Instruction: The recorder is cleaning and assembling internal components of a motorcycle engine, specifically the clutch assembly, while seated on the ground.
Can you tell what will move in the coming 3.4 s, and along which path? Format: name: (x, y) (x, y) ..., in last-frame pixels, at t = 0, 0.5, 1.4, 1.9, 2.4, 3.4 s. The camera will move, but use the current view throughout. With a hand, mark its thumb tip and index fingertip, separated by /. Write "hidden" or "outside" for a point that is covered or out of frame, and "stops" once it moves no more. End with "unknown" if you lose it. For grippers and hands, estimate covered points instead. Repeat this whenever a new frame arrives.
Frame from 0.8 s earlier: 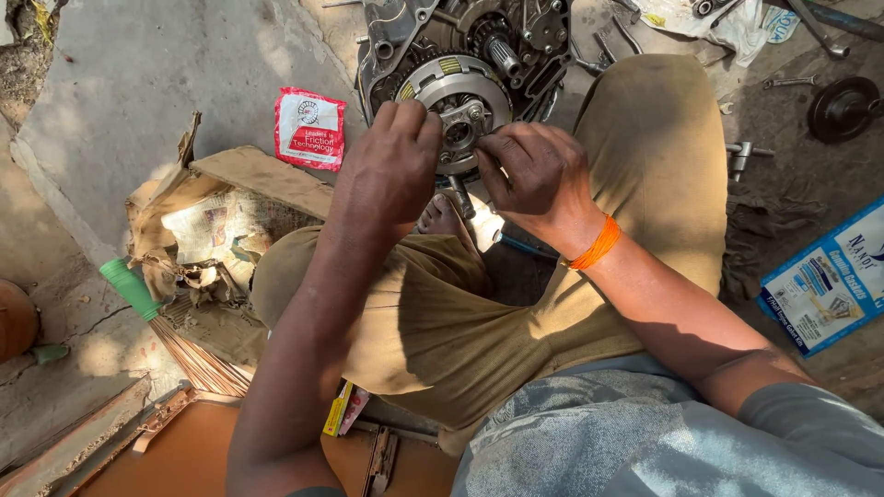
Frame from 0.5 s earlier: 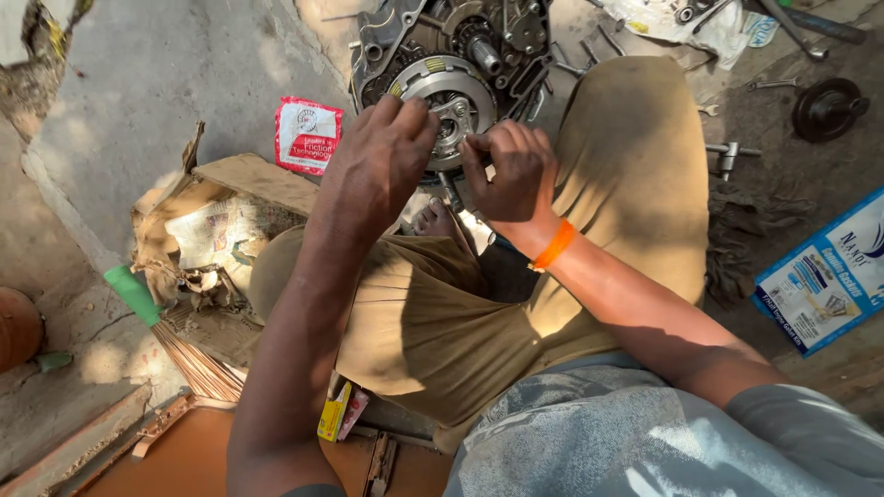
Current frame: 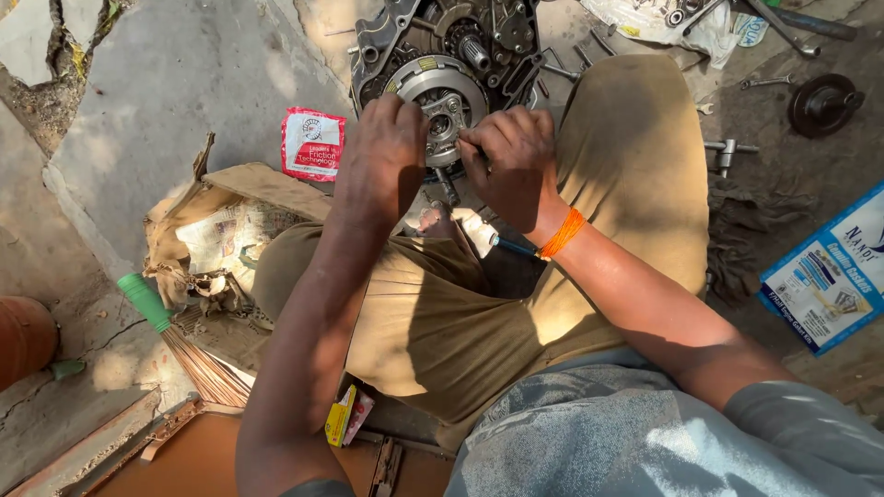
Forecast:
left hand: (429, 122)/(415, 121) (424, 129)/(413, 125) (411, 123)/(412, 111) (433, 126)/(420, 128) (420, 154)/(423, 144) (426, 155)/(427, 152)
right hand: (463, 144)/(469, 139) (459, 141)/(469, 136) (461, 134)/(477, 138) (464, 126)/(472, 108) (466, 114)/(482, 119) (482, 122)/(491, 114)

